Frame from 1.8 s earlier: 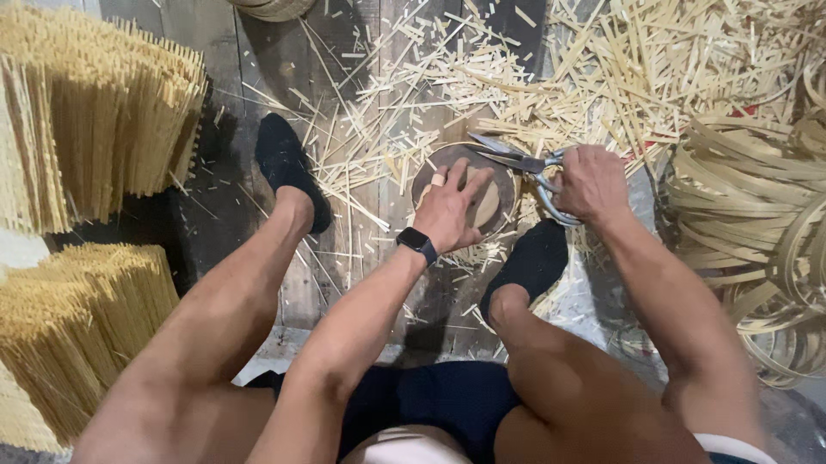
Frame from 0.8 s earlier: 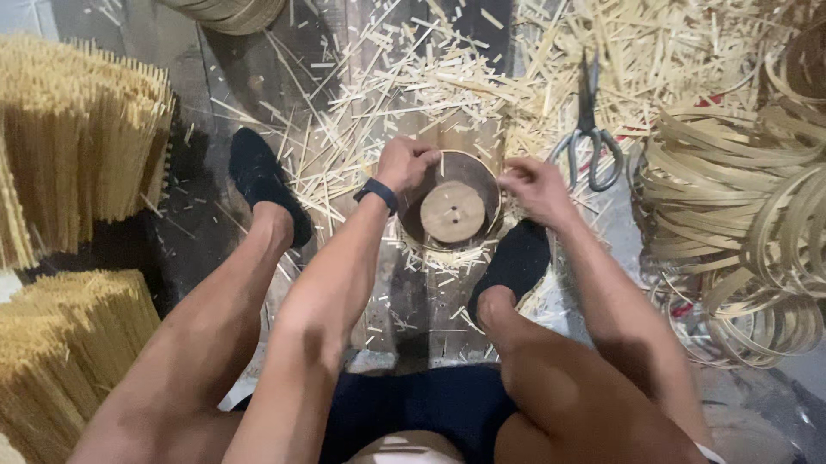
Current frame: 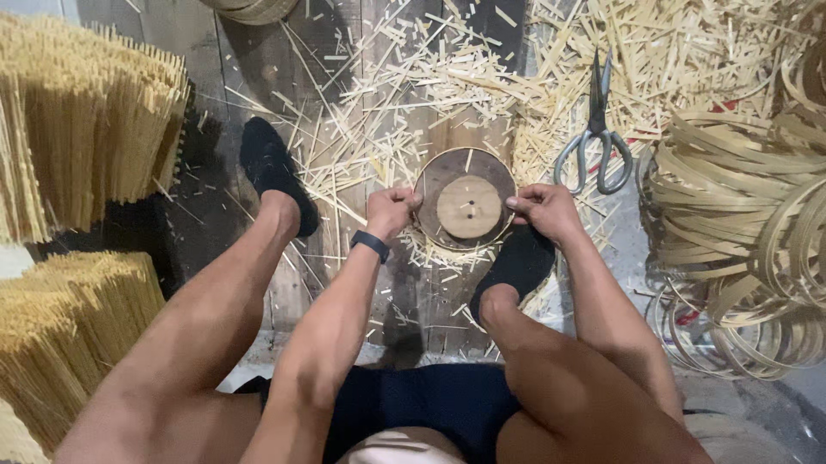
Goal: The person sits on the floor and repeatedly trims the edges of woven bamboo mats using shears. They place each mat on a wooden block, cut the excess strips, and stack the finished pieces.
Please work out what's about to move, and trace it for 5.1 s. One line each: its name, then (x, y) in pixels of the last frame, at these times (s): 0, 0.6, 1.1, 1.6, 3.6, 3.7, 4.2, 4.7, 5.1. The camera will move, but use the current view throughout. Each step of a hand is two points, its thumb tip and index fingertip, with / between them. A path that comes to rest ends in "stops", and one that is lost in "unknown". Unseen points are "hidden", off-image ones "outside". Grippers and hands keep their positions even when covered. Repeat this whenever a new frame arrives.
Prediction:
round wooden block: (466, 198) (468, 175) (490, 190) (533, 189) (558, 178) stops
round woven bamboo tray: (465, 198) (467, 175) (479, 173) (440, 170) outside outside outside outside outside
tall stack of round bamboo trays: (253, 9) (253, 9) (253, 9) (253, 9) (253, 9) (253, 9) (253, 9) outside outside
left hand: (419, 195)/(414, 195) (440, 213)/(442, 219) (458, 194)/(453, 174) (395, 135)/(395, 148) outside outside outside (302, 11)/(274, 23) outside
right hand: (511, 200)/(513, 201) (504, 202)/(504, 213) (484, 194)/(509, 169) (564, 190)/(553, 164) outside outside outside outside outside

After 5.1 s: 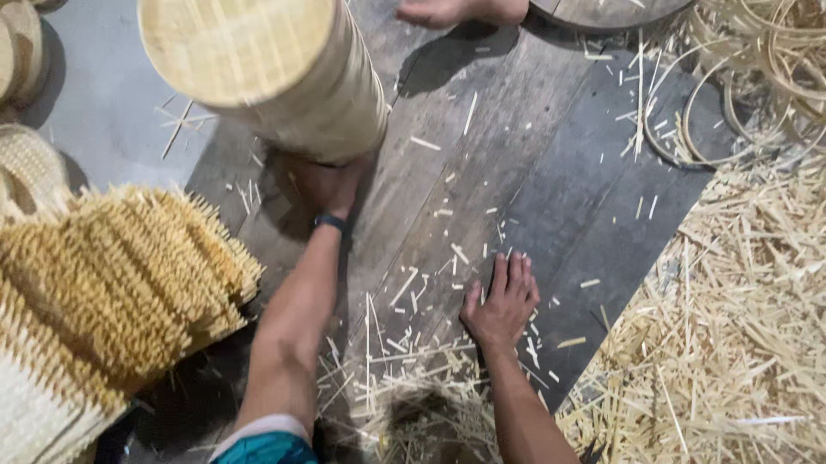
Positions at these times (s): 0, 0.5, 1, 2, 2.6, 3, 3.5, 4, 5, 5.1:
round wooden block: outside outside outside outside outside outside outside outside (456, 411) (455, 409)
tall stack of round bamboo trays: (297, 97) outside outside hidden hidden hidden hidden hidden hidden hidden
square woven bamboo mat: (32, 412) (32, 412) (32, 412) (32, 412) (32, 412) (32, 412) (32, 412) (32, 412) (32, 412) outside
left hand: (369, 151)/(283, 137) outside (383, 54)/(359, 16) outside outside outside outside outside (49, 381)/outside outside
right hand: (479, 284)/(502, 255) (477, 284)/(502, 256) (474, 287)/(500, 257) outside outside outside outside outside (488, 430)/(483, 416) (487, 432)/(476, 426)

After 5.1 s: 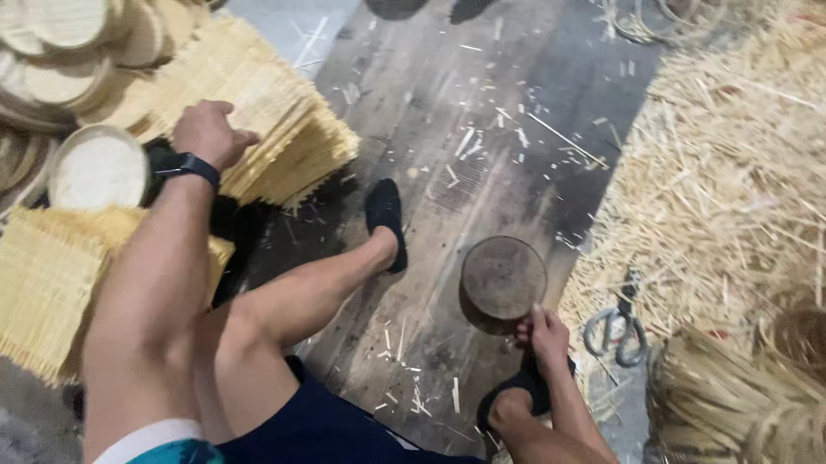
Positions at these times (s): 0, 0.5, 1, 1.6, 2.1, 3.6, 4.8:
square woven bamboo mat: (232, 93) (232, 92) (372, 192) (511, 290) (503, 287) (550, 309) (550, 309)
thin bamboo hoop: hidden hidden hidden hidden hidden (583, 358) (556, 290)
right hand: (535, 308)/(527, 314) (528, 315)/(521, 321) (555, 319)/(538, 325) (547, 307)/(559, 306) (546, 305)/(557, 304) (657, 337)/(654, 358) (625, 314)/(603, 317)

